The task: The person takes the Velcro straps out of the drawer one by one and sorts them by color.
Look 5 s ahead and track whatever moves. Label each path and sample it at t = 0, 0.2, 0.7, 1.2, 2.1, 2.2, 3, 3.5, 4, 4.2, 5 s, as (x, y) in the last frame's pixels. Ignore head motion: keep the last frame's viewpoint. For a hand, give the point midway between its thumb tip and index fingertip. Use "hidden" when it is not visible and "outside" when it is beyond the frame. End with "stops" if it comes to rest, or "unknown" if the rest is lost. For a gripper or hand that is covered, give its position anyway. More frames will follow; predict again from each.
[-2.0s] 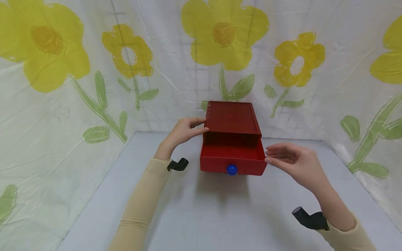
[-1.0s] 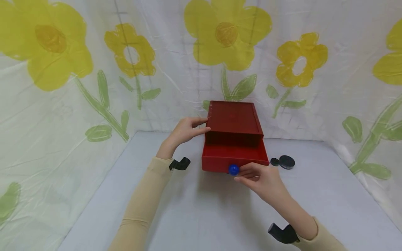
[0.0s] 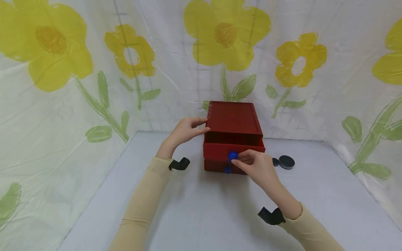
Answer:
red drawer with blue knob: (234, 152) (233, 148) (232, 143) stops
right hand: (233, 161) (232, 157) (232, 150) (232, 147) (232, 146) (232, 146) (230, 161) (227, 161) (227, 161) (227, 162) (227, 170)

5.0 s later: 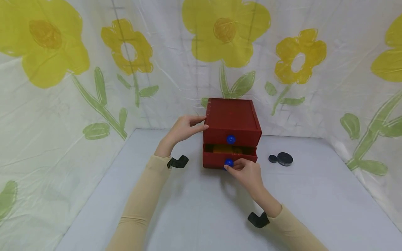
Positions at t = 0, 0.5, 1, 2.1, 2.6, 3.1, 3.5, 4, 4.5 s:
red drawer with blue knob: (229, 160) (229, 163) (230, 167) (229, 174) stops
right hand: (226, 167) (226, 172) (227, 177) (226, 184) (226, 184) (240, 171) (244, 159) (239, 159) (235, 161)

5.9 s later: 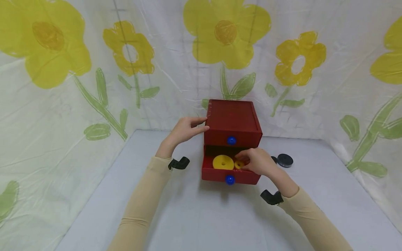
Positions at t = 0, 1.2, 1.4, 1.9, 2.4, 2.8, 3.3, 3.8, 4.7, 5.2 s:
small yellow Velcro roll: (239, 165) (239, 161) (240, 159) (246, 156) (257, 153) (267, 153) (275, 158) (276, 164) (276, 172) (276, 172)
right hand: (235, 164) (236, 160) (237, 158) (243, 156) (255, 152) (264, 153) (273, 158) (274, 164) (275, 170) (273, 171)

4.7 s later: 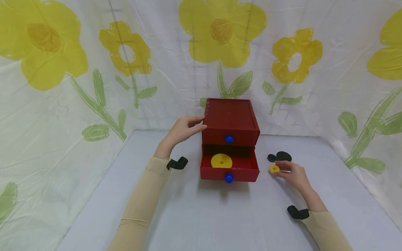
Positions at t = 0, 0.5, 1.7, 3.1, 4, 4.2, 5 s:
right hand: (273, 168) (272, 169) (270, 160) (227, 158) (221, 162) (220, 162) (226, 158)

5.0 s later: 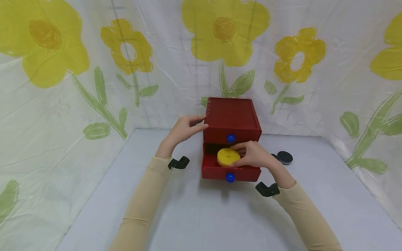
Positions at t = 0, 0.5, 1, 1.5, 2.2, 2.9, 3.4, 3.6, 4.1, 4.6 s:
large yellow Velcro roll: (229, 157) (239, 154) (255, 152) (269, 151) (280, 157) (289, 166) (292, 168) stops
right hand: (227, 157) (238, 154) (255, 151) (269, 151) (280, 157) (288, 165) (291, 168) stops

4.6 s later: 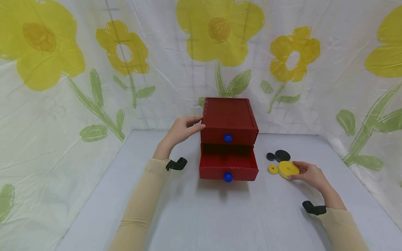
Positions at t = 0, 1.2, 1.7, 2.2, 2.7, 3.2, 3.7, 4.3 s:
right hand: (288, 170) (289, 164) (278, 160) (267, 161) (249, 169) (233, 181) (228, 184) (226, 181)

